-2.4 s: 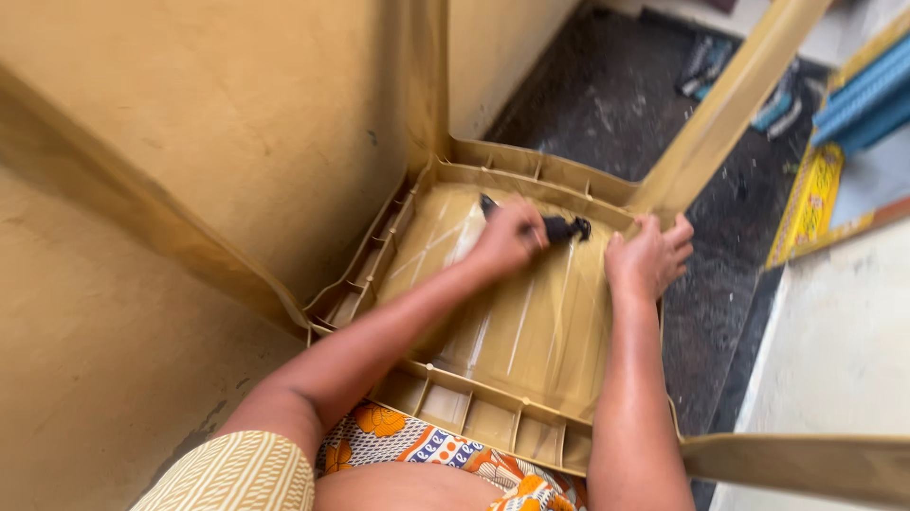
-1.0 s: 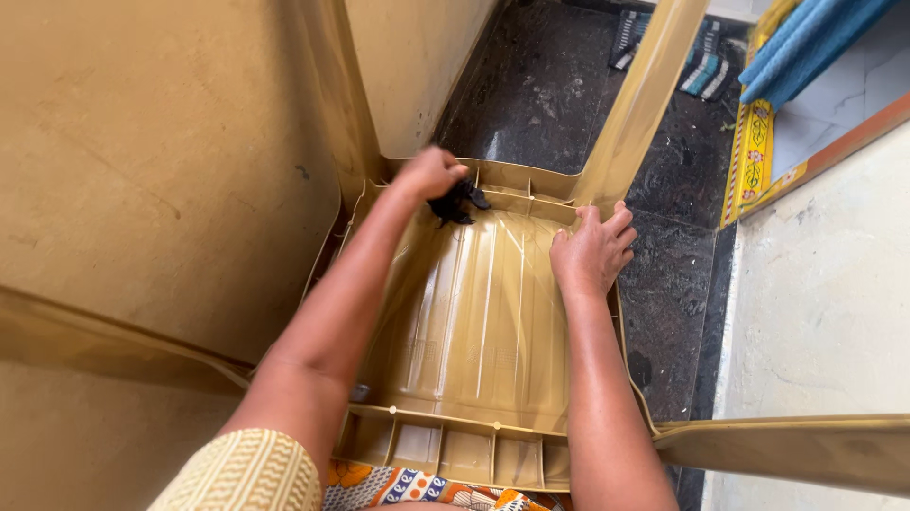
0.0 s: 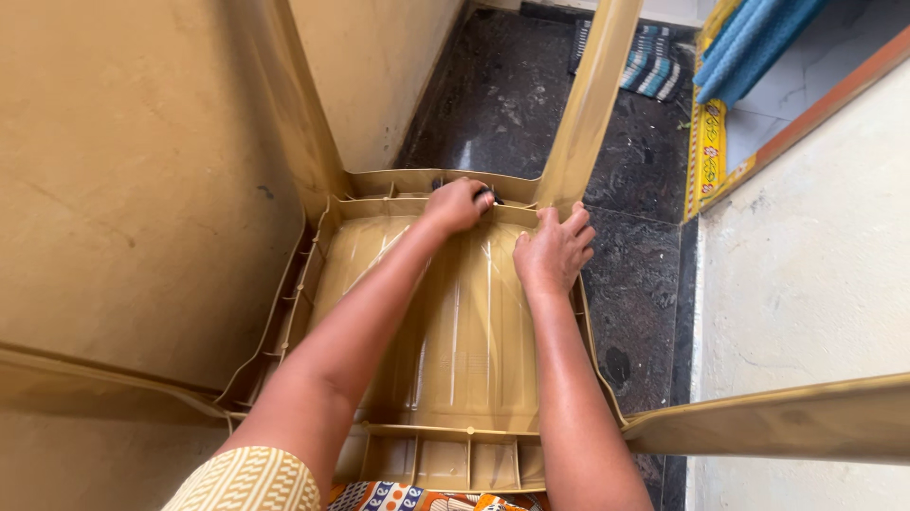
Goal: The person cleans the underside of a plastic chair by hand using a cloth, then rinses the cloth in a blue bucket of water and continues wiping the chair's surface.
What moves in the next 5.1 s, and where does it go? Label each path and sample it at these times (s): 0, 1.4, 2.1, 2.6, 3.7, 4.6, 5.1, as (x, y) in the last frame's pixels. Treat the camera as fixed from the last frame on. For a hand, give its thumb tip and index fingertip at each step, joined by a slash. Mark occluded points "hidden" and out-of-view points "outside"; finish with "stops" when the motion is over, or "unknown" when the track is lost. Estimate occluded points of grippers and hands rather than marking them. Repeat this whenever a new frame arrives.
black cloth: (472, 190) (489, 224) (412, 230) (385, 304) (472, 219) (489, 211) (545, 205)
small blue plastic bucket with handle: hidden hidden hidden hidden hidden outside (388, 136)
left hand: (492, 186)/(485, 185) (484, 195)/(492, 189) (406, 237)/(412, 226) (377, 321)/(385, 307) outside outside (332, 141)/(285, 89)
right hand: (526, 241)/(545, 215) (520, 244)/(536, 223) (524, 246)/(540, 223) (528, 247)/(543, 226) (473, 222)/(478, 209) (495, 211)/(500, 202) (548, 210)/(553, 200)

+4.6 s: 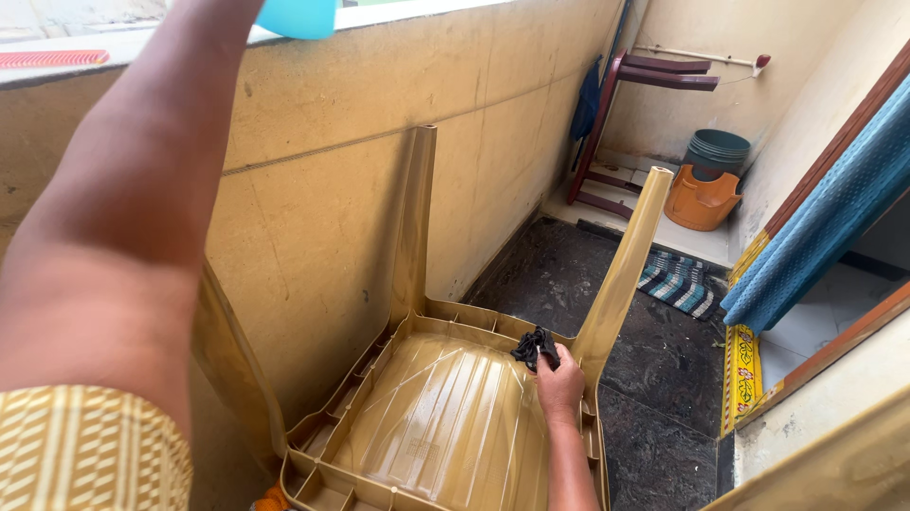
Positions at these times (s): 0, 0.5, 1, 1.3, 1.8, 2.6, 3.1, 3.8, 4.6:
black cloth: (536, 349) (581, 353) (549, 368) (480, 426) (508, 386) (553, 321) (544, 334) (538, 328) (515, 350)
small blue plastic bucket with handle: (297, 14) (486, 278) (472, 414) (466, 410) (464, 403) (477, 395) stops
left hand: (437, 110)/(417, 81) (464, 270)/(454, 241) (457, 444)/(456, 419) (444, 458)/(447, 438) (447, 438)/(448, 428) (550, 353)/(552, 306) (540, 320)/(550, 283) (539, 367)/(539, 305) (532, 373)/(520, 372)
right hand: (541, 350)/(545, 345) (583, 357)/(588, 350) (564, 378)/(558, 349) (492, 421)/(483, 406) (507, 445)/(498, 432) (561, 321)/(570, 305) (520, 370)/(530, 354) (545, 331)/(549, 321) (505, 339)/(517, 336)

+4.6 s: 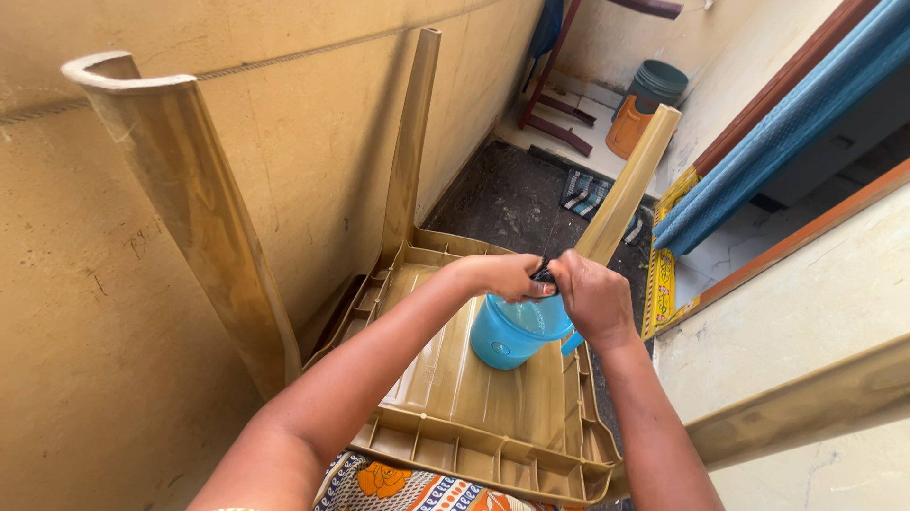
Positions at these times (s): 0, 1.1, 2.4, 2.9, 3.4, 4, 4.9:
black cloth: (545, 273) (556, 270) (562, 276) (568, 276) (459, 267) (475, 295) (475, 288)
small blue plastic bucket with handle: (519, 321) (519, 321) (519, 321) (519, 321) (519, 321) (522, 202) hidden
left hand: (553, 293)/(538, 293) (548, 289)/(541, 269) (553, 278)/(550, 263) (553, 266)/(555, 258) (467, 277)/(455, 261) (468, 295)/(459, 283) (469, 295)/(456, 278)
right hand: (548, 262)/(554, 260) (567, 247)/(563, 271) (575, 259)/(566, 290) (579, 256)/(574, 285) (522, 335)/(524, 304) (539, 227)/(549, 203) outside

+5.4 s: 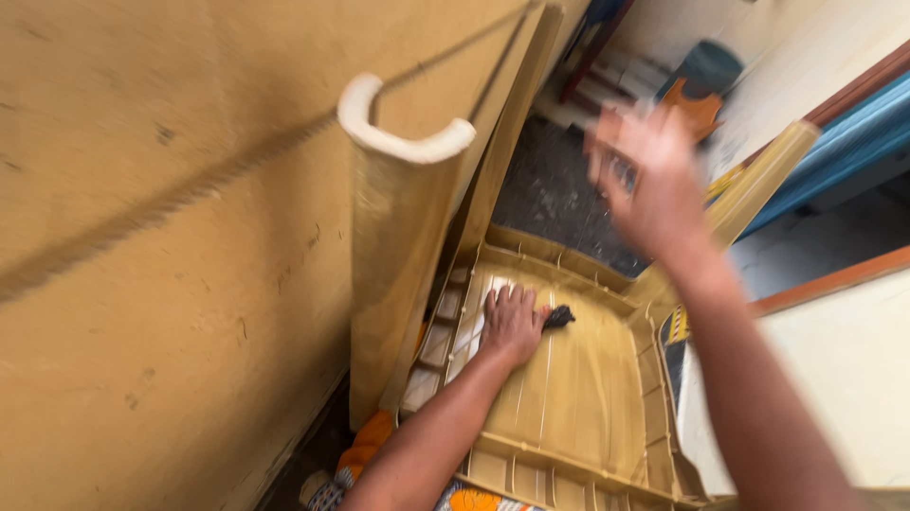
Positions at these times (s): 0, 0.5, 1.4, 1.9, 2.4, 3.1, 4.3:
black cloth: (556, 318) (548, 322) (634, 385) (594, 366) (511, 323) (589, 316) (588, 303)
left hand: (547, 307)/(533, 293) (536, 300)/(528, 292) (531, 304)/(523, 302) (533, 301)/(528, 291) (485, 257)/(482, 250) (503, 269)/(497, 266) (560, 299)/(557, 274)
right hand: (599, 168)/(602, 139) (558, 332)/(567, 309) (669, 354)/(666, 353) (643, 415)/(634, 403) (488, 358)/(487, 321) (585, 318)/(585, 308) (617, 342)/(622, 332)

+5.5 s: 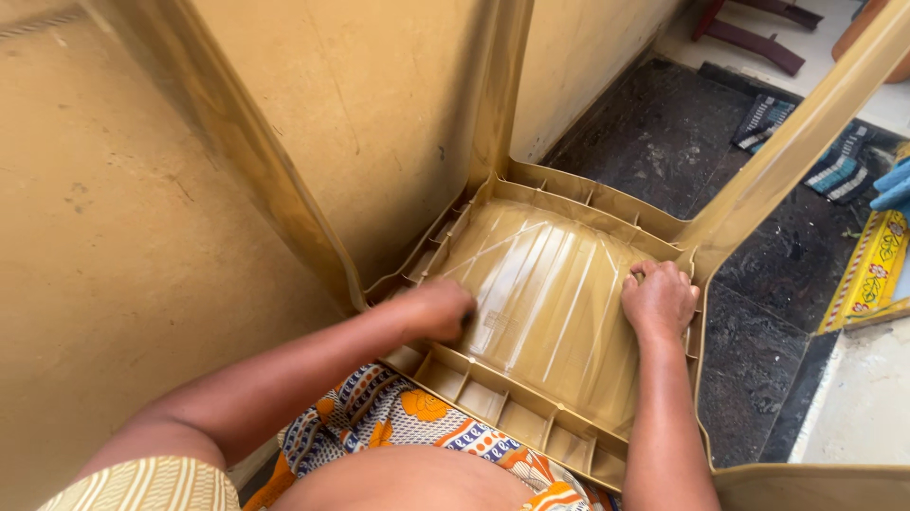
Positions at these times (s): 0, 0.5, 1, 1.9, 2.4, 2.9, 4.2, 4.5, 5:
black cloth: (466, 311) (469, 200) (502, 182) (488, 132) (544, 189) (612, 221) (550, 187) (583, 180) (606, 200)
left hand: (455, 320)/(473, 314) (490, 153)/(489, 144) (486, 145)/(483, 133) (474, 129)/(472, 130) (542, 182)/(533, 184) (597, 156)/(606, 156) (551, 194)/(539, 173) stops
right hand: (629, 279)/(636, 270) (627, 277)/(635, 268) (626, 275)/(632, 268) (625, 271)/(632, 263) (628, 265)/(634, 255) (633, 258)/(640, 239) (558, 176)/(568, 183) (596, 160)/(596, 175) (599, 193)/(612, 203)

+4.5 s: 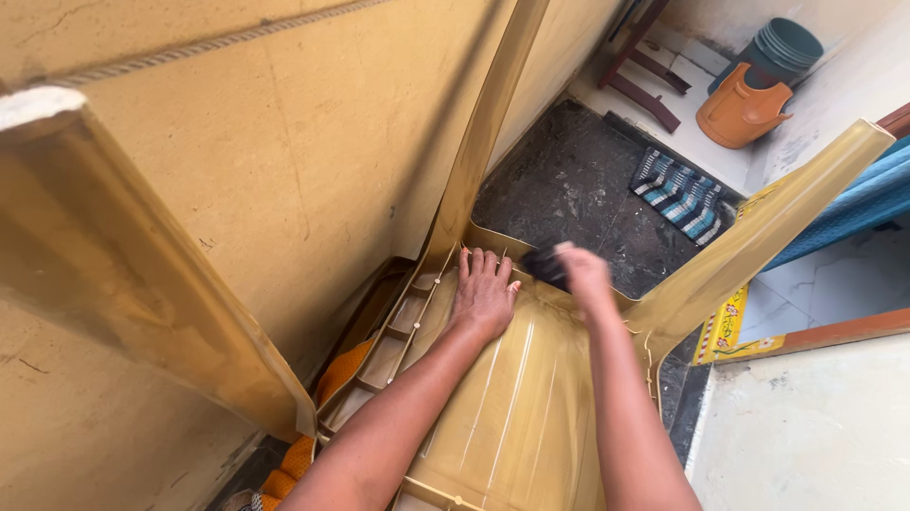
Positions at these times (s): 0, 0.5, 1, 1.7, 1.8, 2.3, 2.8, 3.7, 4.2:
black cloth: (547, 265) (562, 282) (653, 309) (654, 271) (625, 301) (608, 306) (645, 308) (703, 234) (816, 144)
right hand: (561, 246)/(557, 259) (556, 275)/(564, 281) (666, 264)/(667, 273) (695, 267)/(691, 272) (663, 295)/(663, 292) (637, 331)/(626, 316) (674, 314)/(676, 310) (718, 240)/(733, 225) (796, 179)/(853, 147)

